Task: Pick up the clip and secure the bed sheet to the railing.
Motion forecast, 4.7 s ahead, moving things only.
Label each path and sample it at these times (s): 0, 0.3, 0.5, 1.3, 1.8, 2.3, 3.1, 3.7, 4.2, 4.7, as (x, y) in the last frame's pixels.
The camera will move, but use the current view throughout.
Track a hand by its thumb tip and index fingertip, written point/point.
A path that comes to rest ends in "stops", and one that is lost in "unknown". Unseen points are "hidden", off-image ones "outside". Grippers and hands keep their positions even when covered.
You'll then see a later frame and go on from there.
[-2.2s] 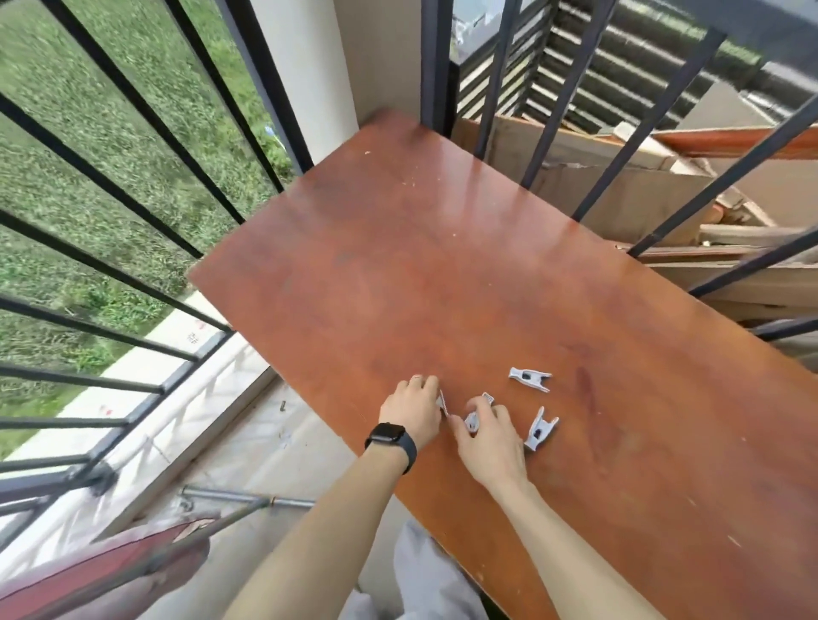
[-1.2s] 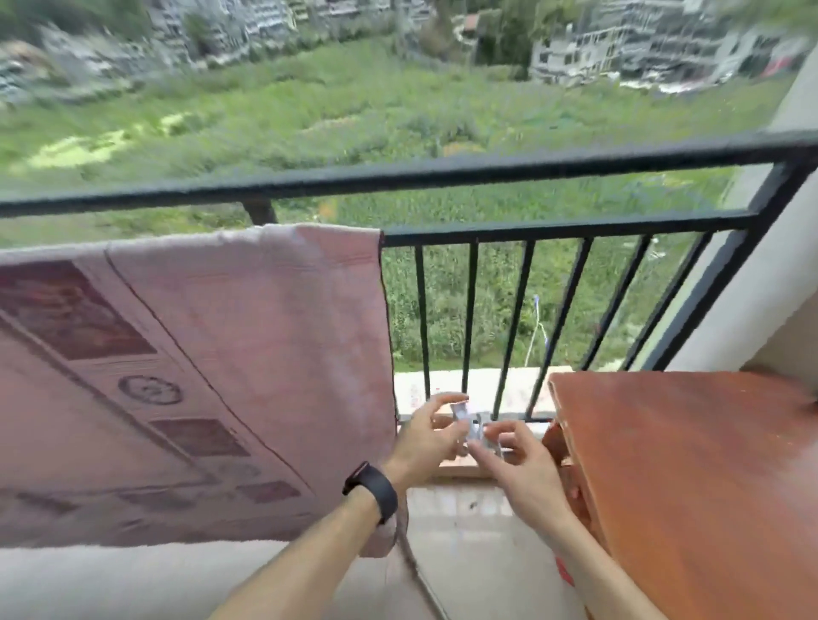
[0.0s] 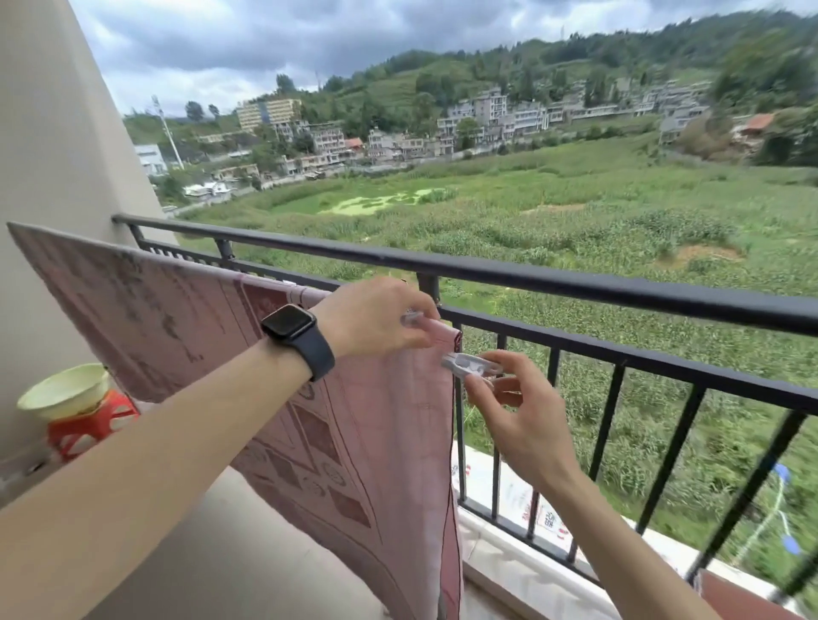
white plastic clip: (472, 367) (478, 367) (480, 359) (449, 345) (446, 356) stops
white plastic clip: (413, 318) (417, 314) (422, 309) (399, 307) (430, 525) (467, 600) outside outside outside outside
left hand: (440, 337)/(439, 321) (450, 331)/(442, 326) (459, 324)/(447, 319) (431, 304)/(428, 296) (428, 502)/(435, 493) (444, 593)/(459, 570) outside/(469, 600) (458, 616)/outside outside (468, 618)/(463, 615)
right hand: (467, 378)/(481, 357) (483, 387)/(496, 366) (492, 380)/(502, 365) (459, 348)/(470, 331) (440, 535)/(440, 528) outside outside outside outside/(461, 616) outside

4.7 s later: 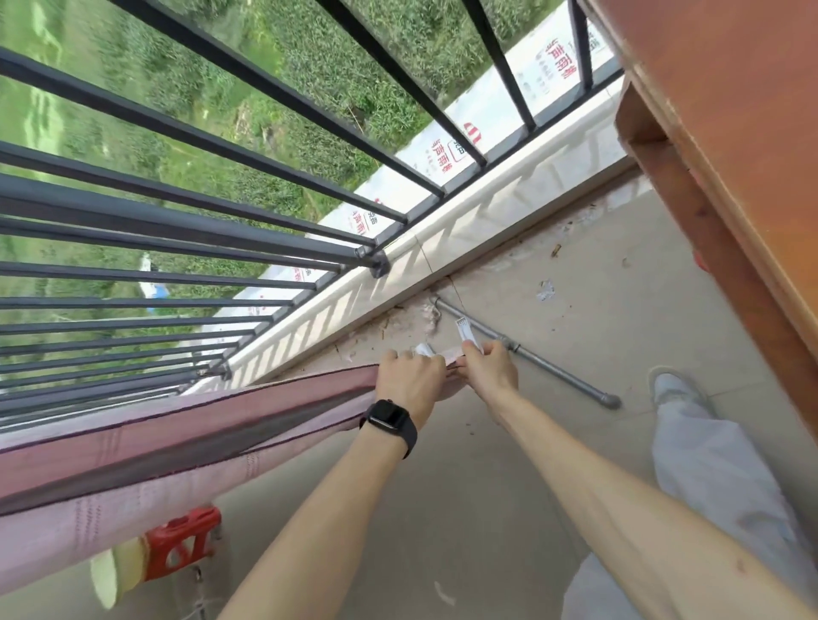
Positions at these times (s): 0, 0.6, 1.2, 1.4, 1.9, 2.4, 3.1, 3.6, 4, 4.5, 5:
white plastic clip: (467, 334) (458, 367) (451, 365) (448, 364) (442, 361) (442, 361) (442, 361) hidden hidden hidden hidden
left hand: (431, 370)/(426, 372) (438, 366)/(422, 370) (434, 367)/(441, 366) (470, 402)/(474, 391) outside unknown
right hand: (467, 340)/(469, 349) (473, 378)/(473, 367) (486, 368)/(471, 334) (534, 388)/(519, 359) outside unknown

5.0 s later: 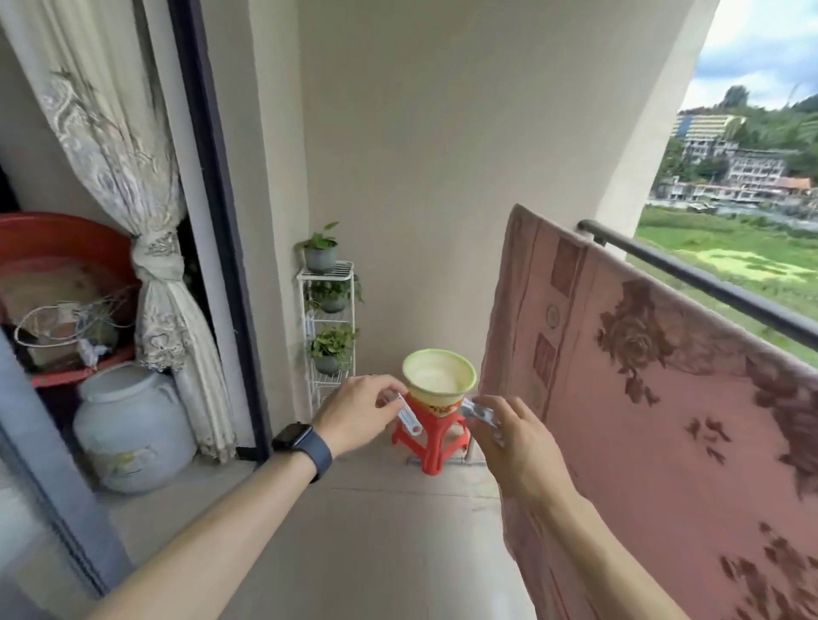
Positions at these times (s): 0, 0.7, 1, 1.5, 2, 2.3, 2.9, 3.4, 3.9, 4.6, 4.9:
white plastic clip: (481, 413) (469, 292) (481, 264) (488, 228) (511, 199) (517, 199) (522, 201) (525, 199) (526, 196) (532, 195) (539, 198)
white plastic clip: (408, 415) (432, 282) (450, 268) (472, 238) (502, 240) (500, 241) (507, 236) (511, 218) (514, 218) (517, 214) (519, 213)
left hand: (403, 399)/(409, 393) (438, 276)/(445, 275) (458, 261)/(460, 260) (476, 234)/(480, 236) (503, 242)/(514, 240) (502, 242)/(506, 244) (509, 237)/(510, 240) (515, 217)/(519, 220) (517, 218)/(520, 221) (522, 212)/(525, 214) (524, 209)/(529, 213)
right hand: (468, 420)/(471, 400) (463, 292)/(464, 292) (476, 265)/(478, 264) (483, 229)/(488, 227) (503, 197)/(511, 200) (505, 207)/(514, 201) (513, 208)/(517, 203) (513, 206)/(520, 202) (512, 204)/(523, 201) (519, 205)/(526, 199) (528, 208)/(531, 203)

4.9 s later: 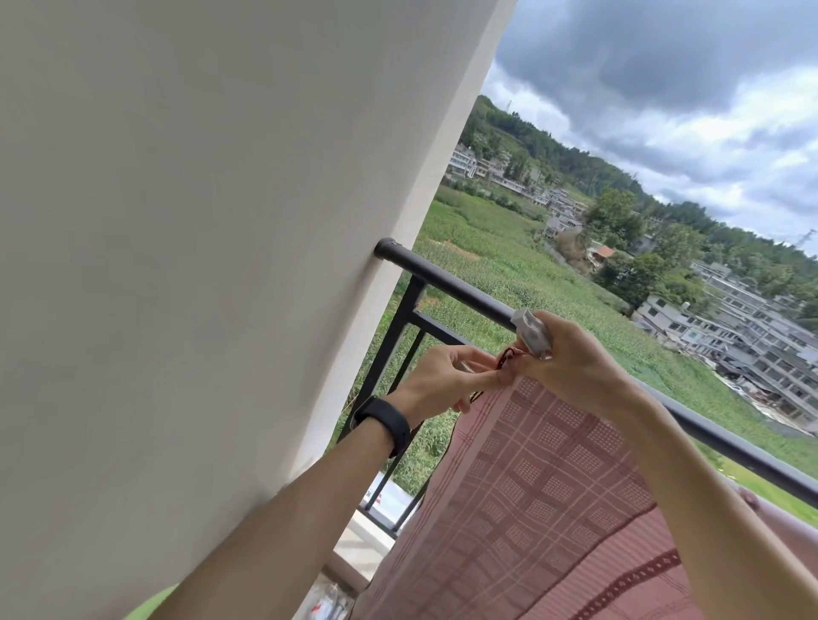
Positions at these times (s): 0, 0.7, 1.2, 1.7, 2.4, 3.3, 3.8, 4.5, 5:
white plastic clip: (532, 332) (518, 318) (509, 346) (492, 322) (496, 333) (500, 348) (486, 328) (465, 346) (457, 341)
white plastic clip: (464, 366) (474, 379) (457, 401) (451, 397) (470, 389) (467, 368) (456, 363) (431, 363) (376, 399)
left hand: (509, 375)/(501, 369) (512, 378)/(506, 374) (499, 409)/(492, 404) (492, 403)/(485, 397) (513, 388)/(506, 373) (506, 369)/(501, 366) (490, 358)/(487, 365) (470, 362)/(462, 362) (387, 371)/(401, 365)
right hand: (509, 364)/(522, 352) (524, 334)/(524, 304) (515, 360)/(517, 336) (497, 330)/(498, 304) (486, 336)/(489, 309) (473, 337)/(473, 323) (468, 313)/(470, 298) (438, 330)/(443, 318) (453, 318)/(456, 295)

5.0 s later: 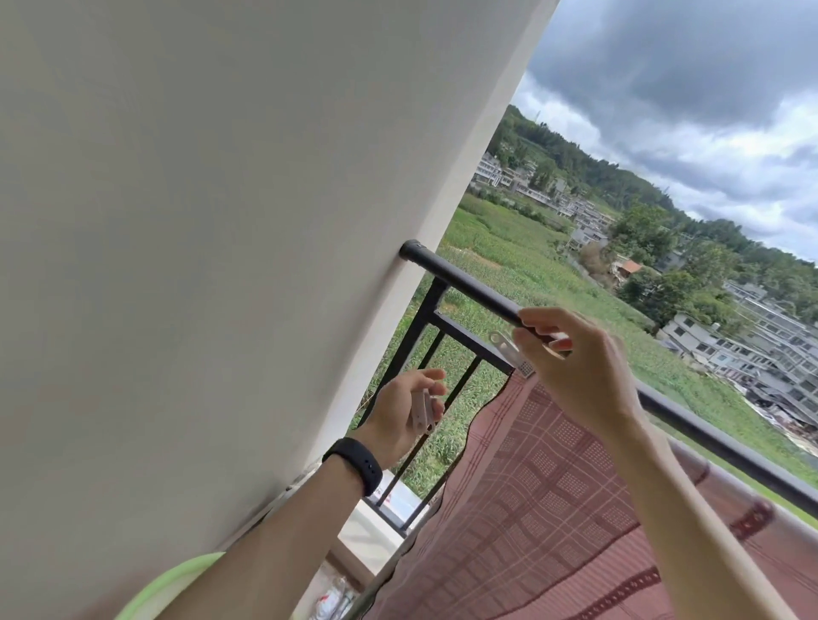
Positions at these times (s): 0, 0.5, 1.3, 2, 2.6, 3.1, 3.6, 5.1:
white plastic clip: (422, 410) (412, 535) (431, 615) outside outside outside outside outside
left hand: (434, 382)/(449, 377) (419, 514)/(424, 500) (408, 617)/(427, 553) outside outside outside outside outside
right hand: (515, 334)/(518, 309) (405, 554)/(405, 554) outside/(441, 610) outside outside outside outside outside

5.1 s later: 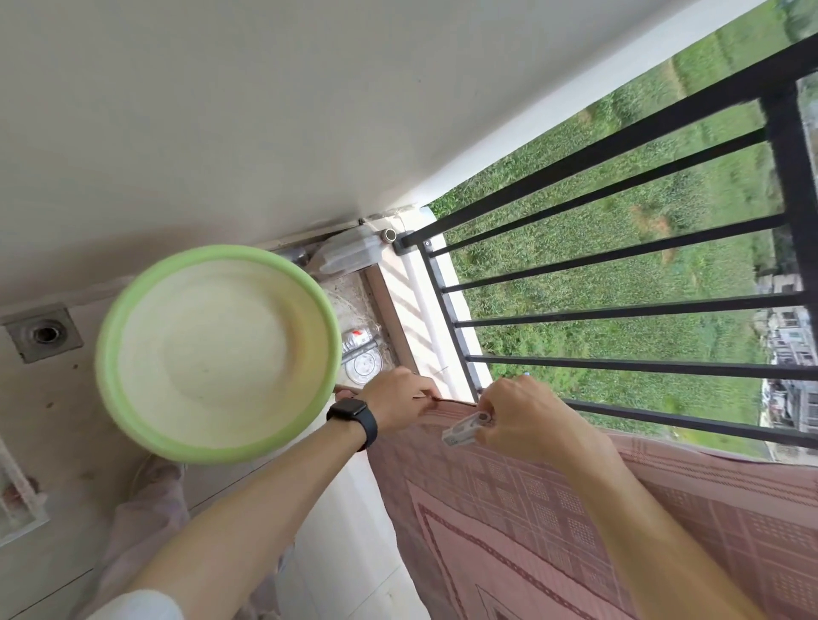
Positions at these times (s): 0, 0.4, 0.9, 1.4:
white plastic clip: (465, 430) (455, 367) (440, 389) (428, 395)
left hand: (436, 400)/(442, 399) (434, 391)/(437, 390) (428, 389)/(433, 388) (416, 387)/(424, 392)
right hand: (478, 428)/(492, 429) (464, 364)/(470, 355) (449, 358)/(447, 364) (426, 374)/(434, 375)

